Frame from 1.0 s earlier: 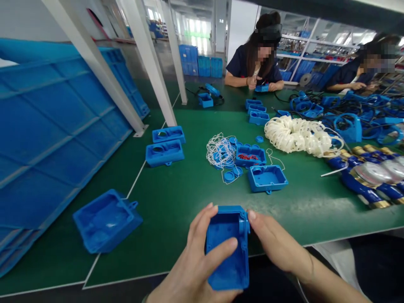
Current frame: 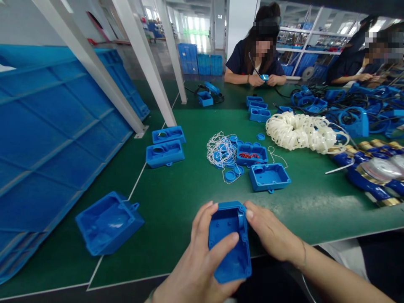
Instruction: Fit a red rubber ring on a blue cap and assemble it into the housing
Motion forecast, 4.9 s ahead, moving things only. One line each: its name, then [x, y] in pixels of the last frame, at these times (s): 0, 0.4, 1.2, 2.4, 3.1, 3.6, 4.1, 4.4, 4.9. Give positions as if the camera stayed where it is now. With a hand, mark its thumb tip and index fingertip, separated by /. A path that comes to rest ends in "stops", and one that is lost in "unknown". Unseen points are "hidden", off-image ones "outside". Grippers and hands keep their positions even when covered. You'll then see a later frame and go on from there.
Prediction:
blue plastic housing: [229, 242] [226, 247] [236, 251] [221, 225] [228, 228] stops
thin white gasket: [231, 175] [231, 175] [231, 175] [224, 179] [225, 169] [226, 161] [217, 235] [222, 241] [228, 255]
left hand: [231, 269]/[239, 238] outside/[221, 213] outside/[237, 242] [212, 241]/[210, 207] [204, 195]/[210, 184] [228, 161]/[226, 142] [217, 210]/[218, 212] [214, 234]/[217, 229] [214, 230]/[216, 233]
right hand: [249, 214]/[243, 226] [245, 239]/[246, 217] [257, 244]/[249, 227] [231, 184]/[228, 184] [217, 177]/[224, 178] [237, 150]/[238, 156] [246, 210]/[244, 202] [245, 220]/[241, 217] [251, 223]/[249, 228]

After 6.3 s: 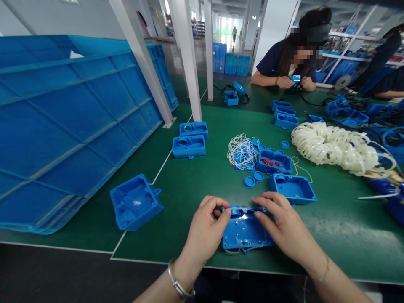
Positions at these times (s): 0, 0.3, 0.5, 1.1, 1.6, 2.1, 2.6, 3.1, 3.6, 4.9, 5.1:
left hand: [228, 210]/[230, 210] [229, 211]/[228, 208] [225, 223]/[226, 211] [235, 238]/[228, 215] [238, 232]/[228, 216] [249, 252]/[244, 213] [261, 255]/[252, 211] [260, 257]/[250, 209] [244, 272]/[244, 222] [236, 253]/[241, 243] [235, 249]/[237, 251]
right hand: [259, 213]/[251, 202] [252, 225]/[241, 210] [252, 225]/[242, 209] [251, 229]/[242, 211] [262, 217]/[261, 199] [266, 208]/[259, 199] [259, 205]/[262, 208] [259, 201]/[262, 208] [266, 234]/[258, 227] [274, 248]/[265, 244] [275, 248]/[266, 244]

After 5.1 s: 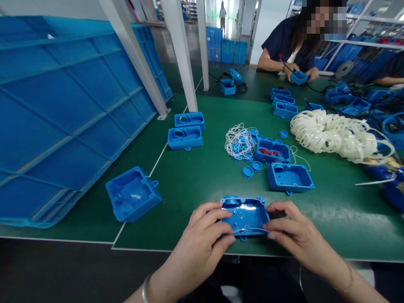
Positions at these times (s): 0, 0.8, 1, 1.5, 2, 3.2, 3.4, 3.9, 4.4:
left hand: [232, 236]/[234, 238] [231, 235]/[240, 229] [234, 238]/[241, 227] [236, 248]/[247, 231] [236, 248]/[246, 231] [241, 247]/[251, 232] stops
right hand: [272, 234]/[263, 230] [272, 237]/[262, 232] [272, 237]/[262, 229] [271, 244]/[255, 235] [266, 241]/[257, 230] [273, 244]/[266, 232] [272, 241]/[266, 229] [275, 244]/[267, 228] [264, 228]/[261, 216]

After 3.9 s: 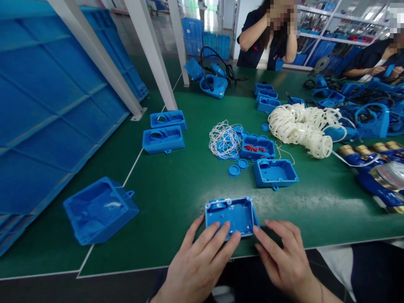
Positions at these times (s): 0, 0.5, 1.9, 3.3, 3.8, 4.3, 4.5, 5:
blue plastic housing: [231, 218] [230, 219] [234, 217] [228, 231] [232, 206] [223, 220] [233, 222] [233, 220]
thin white gasket: [231, 217] [230, 218] [234, 217] [228, 230] [225, 225] [223, 220] [233, 222] [233, 220]
left hand: [230, 255]/[240, 239] [228, 254]/[238, 239] [253, 243]/[250, 202] [213, 262]/[211, 208] unknown
right hand: [263, 246]/[254, 232] [251, 233]/[248, 219] [263, 251]/[253, 228] [207, 291]/[209, 238] [193, 224]/[188, 205] [226, 243]/[233, 195] [241, 245]/[250, 197] [245, 294]/[260, 236]

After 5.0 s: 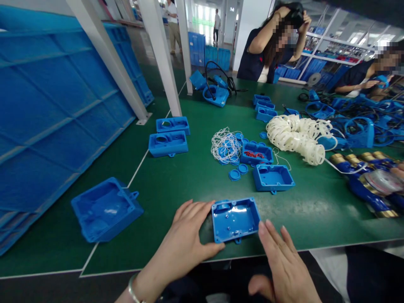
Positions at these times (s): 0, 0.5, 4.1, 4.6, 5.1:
blue plastic housing: [235, 220] [240, 221] [244, 147] [247, 119] [260, 109]
right hand: [248, 289]/[261, 232] outside/[224, 257] [252, 144]/[247, 146] [235, 119]/[234, 113] [209, 174]/[211, 171]

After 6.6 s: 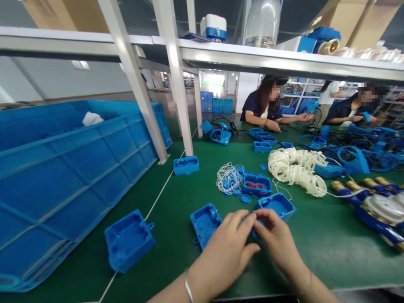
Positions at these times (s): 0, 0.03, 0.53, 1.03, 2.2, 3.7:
left hand: [252, 240]/[256, 215] [256, 240]/[261, 215] [243, 219]/[254, 206] [247, 204]/[246, 197] unknown
right hand: [253, 223]/[252, 216] [255, 220]/[254, 213] [260, 179]/[261, 179] [261, 176]/[263, 176] [249, 195]/[248, 194] [245, 197]/[250, 203]

